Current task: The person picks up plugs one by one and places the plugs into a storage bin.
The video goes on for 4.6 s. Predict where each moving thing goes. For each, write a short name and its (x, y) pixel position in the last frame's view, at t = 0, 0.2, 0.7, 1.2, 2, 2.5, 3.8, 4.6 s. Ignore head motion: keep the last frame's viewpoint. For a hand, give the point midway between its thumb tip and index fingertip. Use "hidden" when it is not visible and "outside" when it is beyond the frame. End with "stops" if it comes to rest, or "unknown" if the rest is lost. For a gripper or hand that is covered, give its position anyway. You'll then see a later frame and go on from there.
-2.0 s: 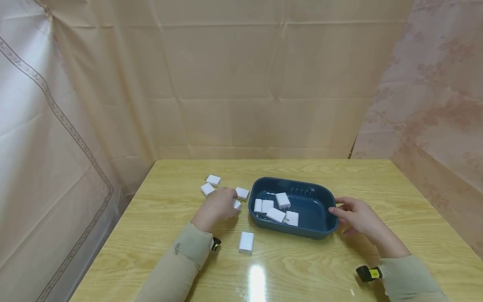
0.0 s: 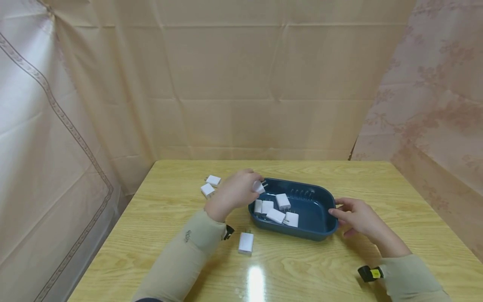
white plug: (258, 187) (263, 188) (274, 191) (274, 195) (277, 201) stops
left hand: (262, 187) (266, 188) (277, 191) (276, 194) (277, 196) (277, 198) (258, 210) (249, 218)

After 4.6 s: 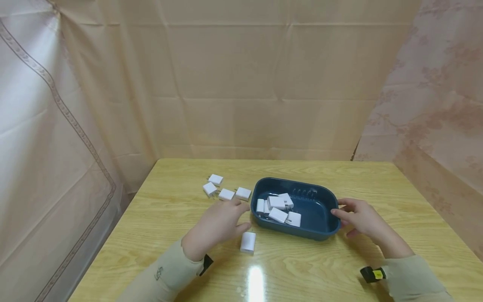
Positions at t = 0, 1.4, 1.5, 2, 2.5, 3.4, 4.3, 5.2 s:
white plug: (248, 242) (251, 242) (251, 243) (252, 241) (250, 239) (247, 239) (246, 234) (243, 213)
left hand: (251, 217) (251, 240) (250, 241) (252, 241) (250, 239) (246, 239) (246, 232) (246, 212)

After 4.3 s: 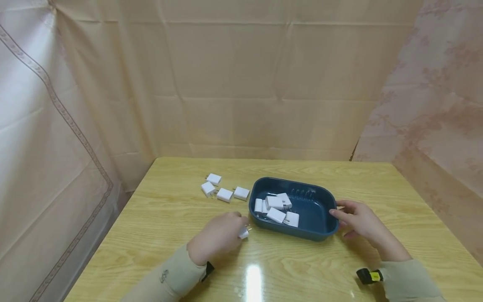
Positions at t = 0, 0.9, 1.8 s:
white plug: (244, 234) (241, 213) (248, 205)
left hand: (244, 232) (244, 212) (253, 206)

